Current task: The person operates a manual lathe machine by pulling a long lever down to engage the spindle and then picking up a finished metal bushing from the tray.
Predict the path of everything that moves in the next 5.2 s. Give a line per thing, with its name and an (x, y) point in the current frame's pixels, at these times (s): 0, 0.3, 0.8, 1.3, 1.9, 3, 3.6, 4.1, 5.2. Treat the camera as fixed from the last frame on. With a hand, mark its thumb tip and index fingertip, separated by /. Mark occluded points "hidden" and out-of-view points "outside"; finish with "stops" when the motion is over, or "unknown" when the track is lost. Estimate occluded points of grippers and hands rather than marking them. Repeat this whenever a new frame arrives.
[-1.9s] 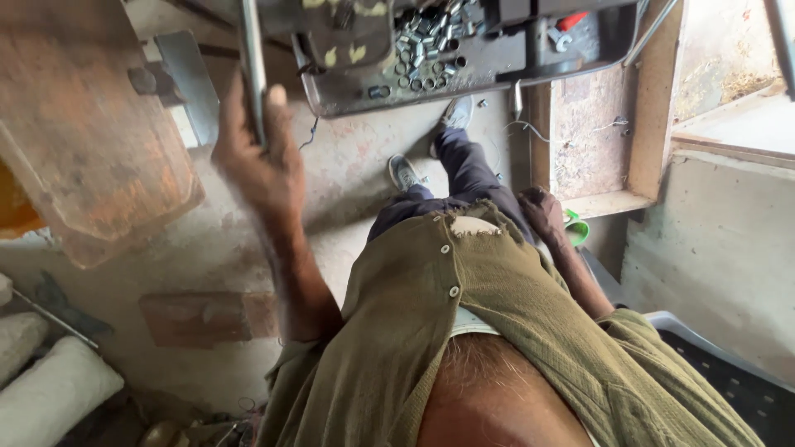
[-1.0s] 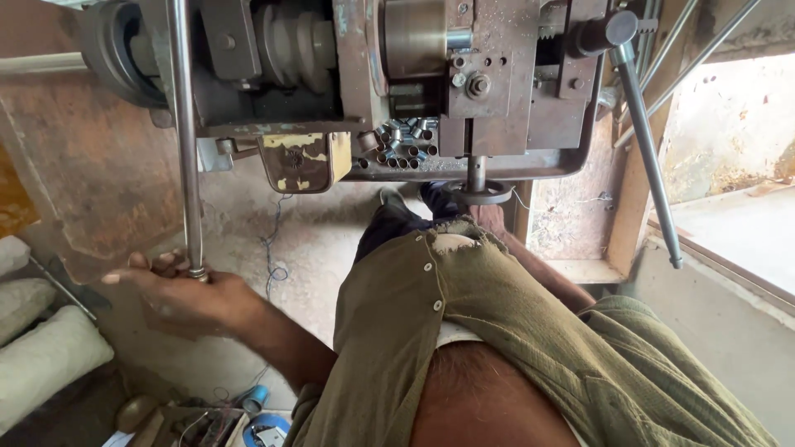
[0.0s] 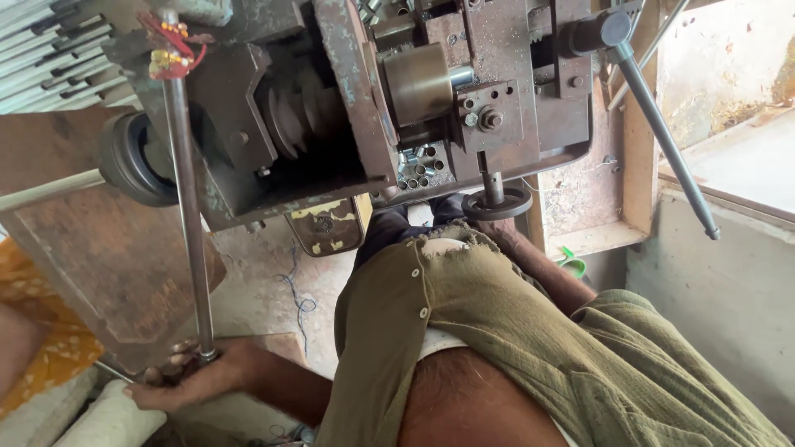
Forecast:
left hand: (135, 395)/(144, 362) (169, 350)/(134, 384) (131, 391)/(113, 374) (98, 381)/(139, 369) (103, 376)/(139, 362) (111, 375)/(126, 361) (108, 380)/(137, 364) (107, 380)/(142, 368) (163, 370)/(165, 362)
right hand: (462, 198)/(461, 194) (454, 196)/(451, 186) (443, 219)/(441, 206) (482, 208)/(479, 213) (518, 209)/(509, 207) (551, 193)/(526, 221) (557, 190)/(530, 221) (556, 184)/(529, 215) (500, 204)/(499, 198)

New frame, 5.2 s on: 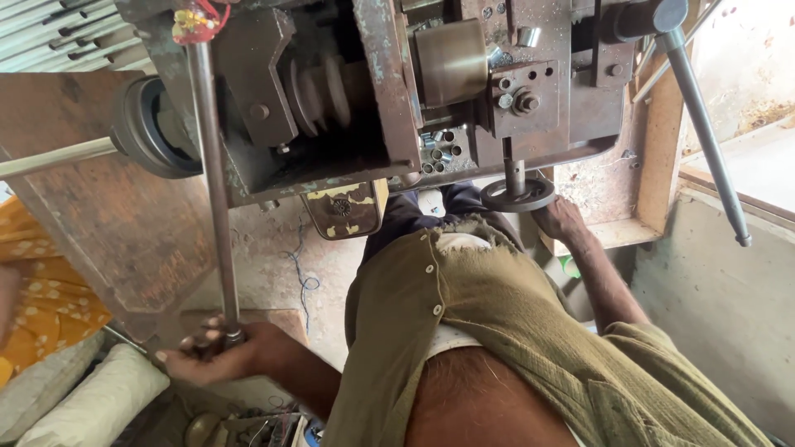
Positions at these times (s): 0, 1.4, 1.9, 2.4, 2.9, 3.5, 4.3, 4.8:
long steel lever with red thread: (212, 159) (198, 160) stops
left hand: (178, 351)/(180, 343) (119, 358)/(154, 343) (118, 359)/(156, 346) (123, 360)/(156, 344) (166, 340)/(151, 342) (115, 358)/(149, 343) (120, 359)/(155, 343) (123, 359)/(152, 342)
right hand: (521, 196)/(520, 189) (574, 187)/(541, 212) (578, 180)/(549, 214) (483, 204)/(479, 211) (495, 203)/(487, 206) (527, 205)/(519, 200) (574, 185)/(546, 218) (548, 193)/(526, 213)

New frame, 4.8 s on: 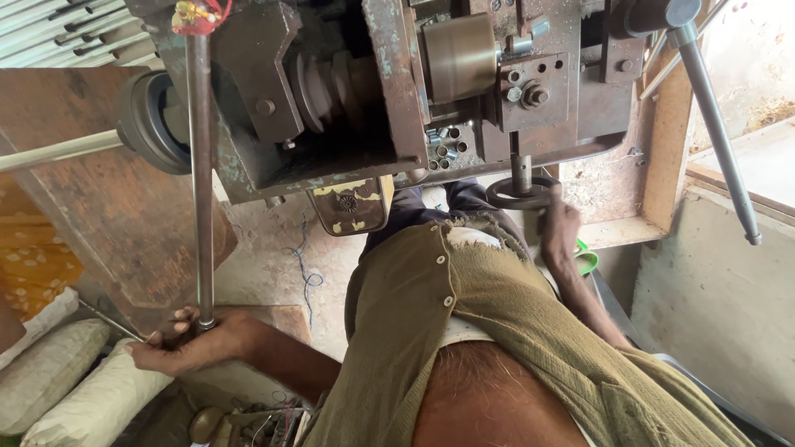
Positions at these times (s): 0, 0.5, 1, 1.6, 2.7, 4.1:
left hand: (128, 354)/(157, 336) (140, 355)/(147, 333) (143, 339)/(151, 338) (124, 352)/(155, 338) stops
right hand: (554, 188)/(532, 208) (528, 216)/(516, 218) (509, 201)/(503, 204) (549, 192)/(523, 204) (491, 194)/(486, 189) (562, 186)/(532, 205)

